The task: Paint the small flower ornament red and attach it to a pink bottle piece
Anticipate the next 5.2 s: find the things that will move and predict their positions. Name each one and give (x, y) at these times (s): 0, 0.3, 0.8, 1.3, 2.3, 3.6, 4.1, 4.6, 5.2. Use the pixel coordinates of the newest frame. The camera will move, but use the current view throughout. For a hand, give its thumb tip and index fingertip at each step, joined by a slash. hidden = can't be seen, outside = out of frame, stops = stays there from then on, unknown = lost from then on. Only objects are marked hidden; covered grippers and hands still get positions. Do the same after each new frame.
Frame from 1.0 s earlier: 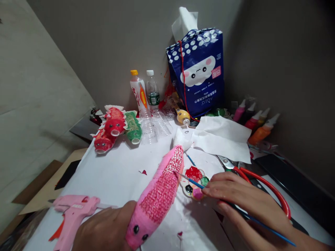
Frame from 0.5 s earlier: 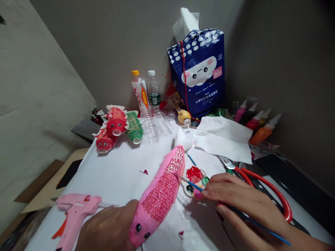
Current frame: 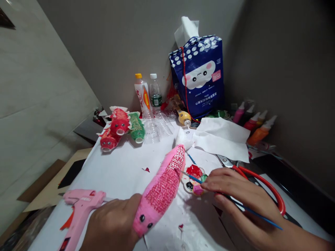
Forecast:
blue paintbrush: (228, 198) (227, 199) (240, 185) (236, 189) (228, 199) (224, 201) (224, 202) (225, 202) (224, 194)
left hand: (136, 211)/(136, 216) (139, 208)/(136, 220) (133, 207)/(134, 214) (133, 204)/(134, 208) (133, 208)/(136, 212) (137, 213)/(138, 219) (137, 215)/(137, 221) (136, 215)/(138, 218) (134, 215)/(141, 209)
right hand: (220, 200)/(204, 192) (217, 200)/(202, 192) (230, 181)/(226, 196) (225, 185)/(224, 202) (218, 201)/(204, 195) (216, 205)/(202, 195) (215, 206)/(201, 195) (217, 205)/(205, 195) (216, 197)/(203, 188)

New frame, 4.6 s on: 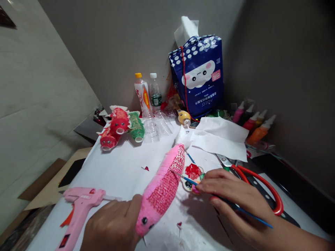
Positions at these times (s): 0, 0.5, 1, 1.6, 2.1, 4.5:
blue paintbrush: (222, 199) (222, 192) stops
left hand: (135, 212)/(137, 216) (133, 212)/(140, 206) (130, 212)/(140, 206) (130, 212)/(141, 204) (133, 211)/(139, 210) unknown
right hand: (215, 203)/(203, 192) (214, 195)/(201, 186) (214, 189)/(201, 182) (212, 188)/(202, 182) (216, 189)/(206, 186) (215, 193)/(200, 182)

